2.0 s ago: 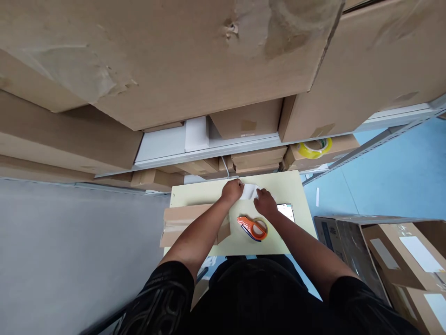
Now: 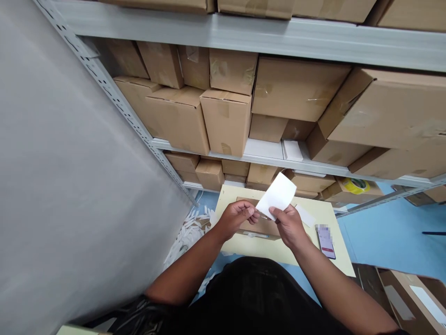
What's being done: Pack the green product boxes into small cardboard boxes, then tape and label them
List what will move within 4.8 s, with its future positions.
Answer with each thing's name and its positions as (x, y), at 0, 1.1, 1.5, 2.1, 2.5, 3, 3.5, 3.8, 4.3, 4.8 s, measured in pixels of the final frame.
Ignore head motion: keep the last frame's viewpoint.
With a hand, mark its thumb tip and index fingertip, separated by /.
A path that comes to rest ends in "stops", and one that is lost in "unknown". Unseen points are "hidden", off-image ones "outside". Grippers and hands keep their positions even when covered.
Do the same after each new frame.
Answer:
white shipping label: (277, 196) (302, 208) (292, 215) (290, 195) (294, 209) (301, 225) (306, 230) (308, 232) (310, 237) (290, 228)
left hand: (256, 208)/(255, 212) (290, 205)/(285, 212) (284, 205)/(283, 214) (284, 201)/(281, 208) (286, 211)/(283, 217) (291, 207)/(289, 213) (293, 213)/(290, 216) (294, 216)/(292, 219) (298, 221)/(295, 224) (287, 217)/(286, 220)
right hand: (271, 206)/(271, 204) (308, 203)/(306, 196) (301, 216)/(293, 207) (297, 209)/(293, 210) (308, 205)/(306, 196) (296, 209)/(298, 216) (294, 213)/(297, 219) (294, 216)/(297, 221) (296, 220)/(299, 225) (291, 220)/(291, 222)

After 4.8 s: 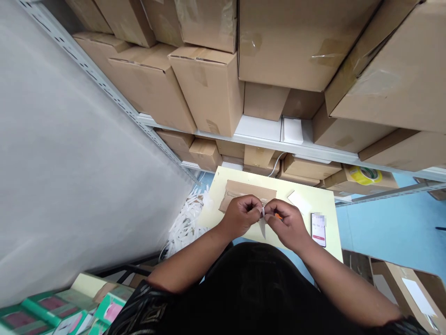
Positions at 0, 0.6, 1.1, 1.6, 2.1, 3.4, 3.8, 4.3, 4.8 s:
white shipping label: (263, 222) (240, 206) (234, 203) (235, 201) (239, 197) (246, 199) (246, 196) (277, 199) (428, 260)
small taped cardboard box: (248, 196) (248, 196) (248, 196) (248, 196) (248, 196) (246, 202) (246, 201) (274, 202) (413, 262)
left hand: (261, 210)/(260, 214) (203, 208)/(204, 210) (173, 215)/(174, 216) unknown
right hand: (266, 214)/(265, 217) (256, 198)/(255, 203) (241, 204)/(242, 208) (250, 208)/(251, 208) (255, 212)/(255, 208) (267, 211)/(268, 204) (266, 213)/(266, 209) (305, 227)/(305, 216) outside

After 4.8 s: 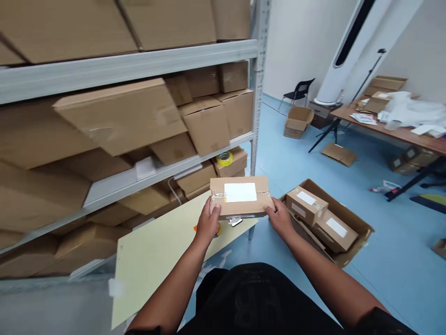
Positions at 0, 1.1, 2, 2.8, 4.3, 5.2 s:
white shipping label: (240, 192) (369, 200) hidden hidden hidden hidden
small taped cardboard box: (241, 197) (341, 219) (338, 231) stops
left hand: (216, 204)/(213, 195) (343, 192)/(338, 187) (303, 201)/(298, 200) (176, 280)/(180, 273) unknown
right hand: (266, 206)/(266, 197) (388, 228)/(388, 229) (344, 214)/(338, 216) (229, 227)/(231, 228) outside unknown

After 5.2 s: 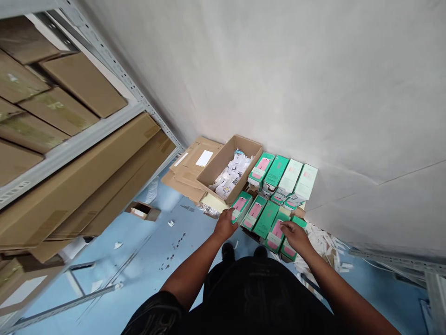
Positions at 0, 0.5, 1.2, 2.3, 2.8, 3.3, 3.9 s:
green product box: (240, 207) (242, 212) (262, 245) outside outside outside outside
left hand: (236, 223)/(234, 208) (236, 233)/(230, 215) (240, 250)/(245, 226) outside outside outside outside
right hand: (281, 225)/(279, 227) (258, 215)/(255, 214) (263, 241)/(271, 238) outside outside outside outside

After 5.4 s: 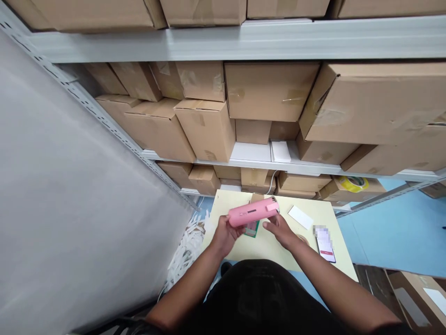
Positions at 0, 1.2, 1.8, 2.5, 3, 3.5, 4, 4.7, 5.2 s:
green product box: (252, 226) (252, 226) (252, 226) (252, 226) (252, 226) (259, 202) (262, 203) (254, 211) (261, 204)
pink tumbler: (253, 212) (261, 218) (266, 220) (264, 219) (274, 223) (297, 230) (301, 226) (272, 220) (284, 223)
left hand: (230, 214)/(241, 213) (247, 224)/(265, 228) (255, 231)/(262, 224) (261, 231)/(267, 225) (268, 242)/(269, 226) (268, 202)/(255, 192) (260, 214)/(254, 198) (257, 223)/(249, 206) (262, 197)/(251, 189)
right hand: (262, 221)/(261, 206) (265, 213)/(264, 204) (266, 211)/(268, 202) (265, 210)/(270, 204) (279, 223)/(280, 205) (298, 231)/(306, 219) (303, 223)/(310, 214) (271, 219)/(277, 207) (283, 221)/(290, 211)

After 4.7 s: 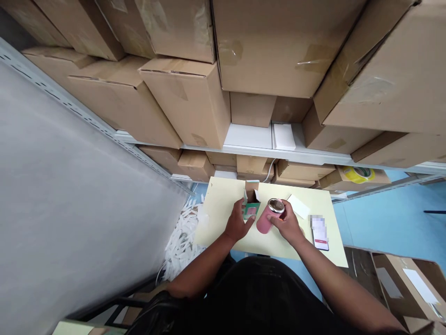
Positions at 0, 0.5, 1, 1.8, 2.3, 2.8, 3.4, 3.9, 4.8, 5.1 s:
green product box: (250, 206) (258, 196) (267, 199) (261, 199) (255, 208) (251, 210) (254, 217) (258, 217) (262, 209) (260, 208)
pink tumbler: (270, 216) (282, 219) (296, 220) (290, 211) (268, 196) (261, 209) (255, 218) hidden hidden hidden
left hand: (253, 218)/(245, 199) (258, 188)/(247, 179) (275, 186)/(265, 176) (262, 201)/(257, 190) (257, 212)/(253, 199) (255, 219)/(252, 208) (251, 226)/(251, 210) (250, 227)/(255, 215) (257, 207)/(256, 202) (255, 211)/(257, 208)
right hand: (269, 215)/(276, 201) (282, 217)/(289, 205) (297, 218)/(304, 209) (293, 206)/(299, 199) (274, 196)/(285, 189) (258, 216)/(265, 201) (259, 227)/(258, 212) (263, 227)/(261, 215) (263, 214)/(264, 211) (263, 214)/(266, 209)

